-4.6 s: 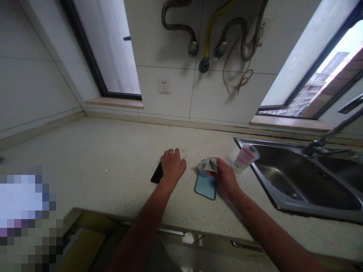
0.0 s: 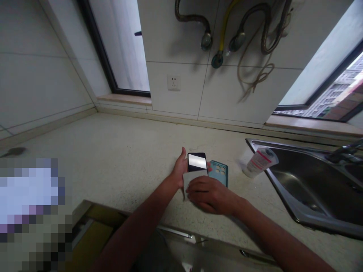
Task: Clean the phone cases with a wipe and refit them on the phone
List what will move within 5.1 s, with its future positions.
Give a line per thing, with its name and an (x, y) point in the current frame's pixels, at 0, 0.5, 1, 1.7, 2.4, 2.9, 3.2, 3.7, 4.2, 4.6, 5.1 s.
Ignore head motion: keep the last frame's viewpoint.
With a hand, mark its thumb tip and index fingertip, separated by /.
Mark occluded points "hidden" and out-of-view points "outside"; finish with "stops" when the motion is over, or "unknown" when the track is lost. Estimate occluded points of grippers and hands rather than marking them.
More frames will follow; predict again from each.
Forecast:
white smartphone with black screen: (198, 171) (197, 175) (192, 163) (197, 178) (193, 166) (194, 171) (196, 180) (196, 180) (196, 179) (203, 181) (201, 180)
white cleaning wipe: (192, 182) (196, 162) (188, 176) (196, 156) (187, 184) (214, 163) (215, 163) (207, 160) (205, 160) (203, 160) (200, 159)
left hand: (185, 149)/(205, 157) (184, 148)/(204, 154) (180, 148)/(201, 156) (190, 149)/(206, 154) (181, 147)/(198, 152) (185, 147)/(198, 156) (204, 161)/(203, 162) (201, 156)/(201, 159) (207, 165)/(204, 161) (209, 165)/(205, 161) (200, 159)/(203, 158)
right hand: (195, 200)/(188, 201) (199, 181)/(192, 171) (190, 206)/(181, 190) (197, 182)/(194, 159) (191, 202)/(183, 204) (220, 157)/(220, 156) (219, 156)/(220, 157) (206, 166)/(205, 155) (204, 172)/(201, 155) (205, 174)/(200, 156) (205, 185)/(203, 162)

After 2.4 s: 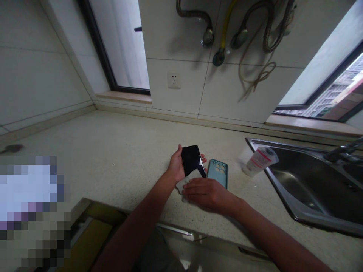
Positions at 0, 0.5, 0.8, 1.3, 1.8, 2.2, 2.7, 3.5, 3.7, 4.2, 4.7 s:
white smartphone with black screen: (193, 164) (194, 170) (196, 178) (196, 178) (196, 178) (203, 180) (201, 179) (199, 174) (200, 174) (198, 173) (195, 167)
white cleaning wipe: (188, 182) (215, 161) (215, 161) (208, 159) (206, 158) (204, 158) (201, 157) (209, 159) (210, 158) (200, 162) (198, 182)
left hand: (181, 146)/(198, 150) (185, 146)/(198, 154) (204, 160)/(204, 161) (202, 154)/(202, 158) (208, 163)/(205, 159) (209, 163)/(205, 160) (200, 157)/(204, 156) (199, 157)/(201, 153) (200, 157)/(202, 154) (199, 153)/(198, 153) (196, 151)/(197, 151)
right hand: (192, 200)/(183, 202) (220, 156)/(220, 155) (219, 155)/(220, 156) (206, 164)/(205, 153) (205, 170)/(201, 153) (206, 172)/(200, 154) (205, 183)/(203, 160) (209, 175)/(215, 152) (209, 175)/(216, 152) (207, 177)/(200, 165) (204, 192)/(194, 189)

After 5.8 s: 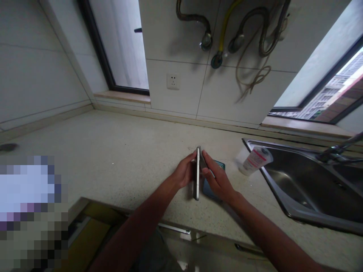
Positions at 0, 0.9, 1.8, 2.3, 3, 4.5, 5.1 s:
white smartphone with black screen: (197, 173) (195, 177) (194, 177) (192, 172) (186, 167) (191, 172) (189, 168)
white cleaning wipe: (202, 159) (203, 156) (201, 160) (190, 170) (183, 176) (199, 168) (196, 168)
left hand: (197, 151)/(202, 159) (199, 154)/(202, 153) (197, 154)/(201, 153) (193, 148)/(199, 150) (178, 142)/(195, 146) (181, 145)/(201, 147) (175, 145)/(194, 144)
right hand: (203, 171)/(204, 152) (202, 174)/(205, 152) (203, 177)/(204, 156) (199, 187)/(190, 175) (194, 195)/(183, 182) (210, 164)/(203, 156) (197, 177)/(195, 162)

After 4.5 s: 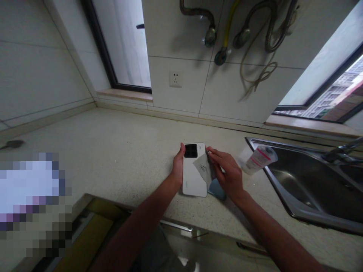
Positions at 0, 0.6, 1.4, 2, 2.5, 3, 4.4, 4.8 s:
white smartphone with black screen: (194, 170) (191, 166) (194, 168) (197, 172) (196, 173) (196, 178) (196, 175) (196, 178)
white cleaning wipe: (202, 166) (199, 166) (201, 162) (205, 157) (206, 154) (203, 154) (202, 158) (200, 160)
left hand: (184, 143)/(204, 145) (178, 143)/(197, 142) (183, 143)/(201, 145) (189, 146)/(210, 153) (190, 147)/(210, 159) (194, 148)/(211, 159) (188, 144)/(206, 150) (191, 146)/(210, 152)
right hand: (213, 162)/(206, 154) (200, 175)/(198, 160) (199, 173)/(202, 154) (205, 166)/(207, 150) (208, 164)/(209, 149) (207, 164)/(205, 150) (207, 170)/(198, 162) (204, 170)/(199, 157)

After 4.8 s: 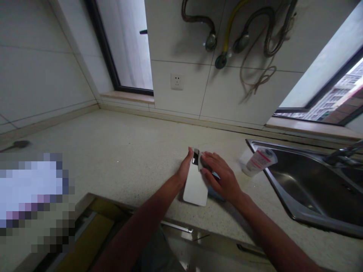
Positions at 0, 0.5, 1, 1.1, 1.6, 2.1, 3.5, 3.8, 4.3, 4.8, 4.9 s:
white smartphone with black screen: (196, 179) (196, 179) (196, 175) (196, 173) (188, 163) (189, 163) (193, 173) stops
teal phone case: (214, 184) (214, 184) (214, 184) (214, 184) (214, 184) (214, 184) (215, 183) (208, 176) (204, 173) stops
white cleaning wipe: (201, 161) (194, 170) (201, 160) (199, 162) (191, 174) (203, 163) hidden (235, 170) stops
left hand: (191, 147)/(210, 153) (195, 149)/(209, 152) (191, 146)/(207, 151) (188, 146)/(203, 149) (175, 147)/(191, 146) (175, 145)/(190, 145) (204, 153)/(198, 152) (205, 159)/(193, 149) (206, 159)/(193, 148) (198, 156)/(190, 148) (198, 156)/(189, 148)
right hand: (204, 171)/(200, 158) (203, 179)/(194, 173) (207, 167)/(202, 158) (206, 170)/(198, 163) (200, 186)/(190, 184) (212, 168)/(207, 164) (218, 168)/(217, 170) (210, 162)/(211, 159) (207, 163)/(204, 162) (203, 164)/(200, 165) (203, 164)/(200, 164)

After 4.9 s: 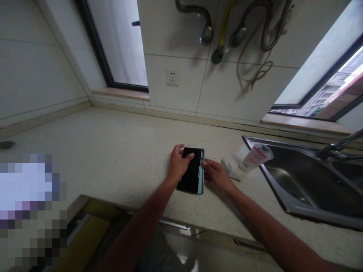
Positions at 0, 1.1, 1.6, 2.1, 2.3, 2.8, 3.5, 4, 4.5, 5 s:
white smartphone with black screen: (190, 171) (190, 168) (191, 162) (193, 161) (192, 161) (193, 155) (197, 152) (194, 152) (195, 152) (194, 158)
teal phone case: (200, 173) (191, 170) (192, 165) (193, 163) (192, 163) (192, 159) (196, 156) (194, 156) (195, 156) (193, 161)
left hand: (194, 153)/(185, 146) (188, 146)/(188, 148) (186, 144)/(187, 148) (187, 143)/(188, 147) (183, 139)/(191, 146) (181, 144)/(180, 145) (182, 143)/(182, 145) (180, 146)/(180, 148) (191, 152)/(184, 146) (186, 151)/(181, 145)
right hand: (199, 162)/(196, 162) (194, 176)/(193, 157) (195, 169)/(193, 160) (195, 173)/(194, 160) (197, 171)/(193, 158) (204, 158)/(203, 157) (206, 157)/(205, 156) (204, 159)/(203, 156) (206, 160)/(205, 157) (203, 162)/(202, 166)

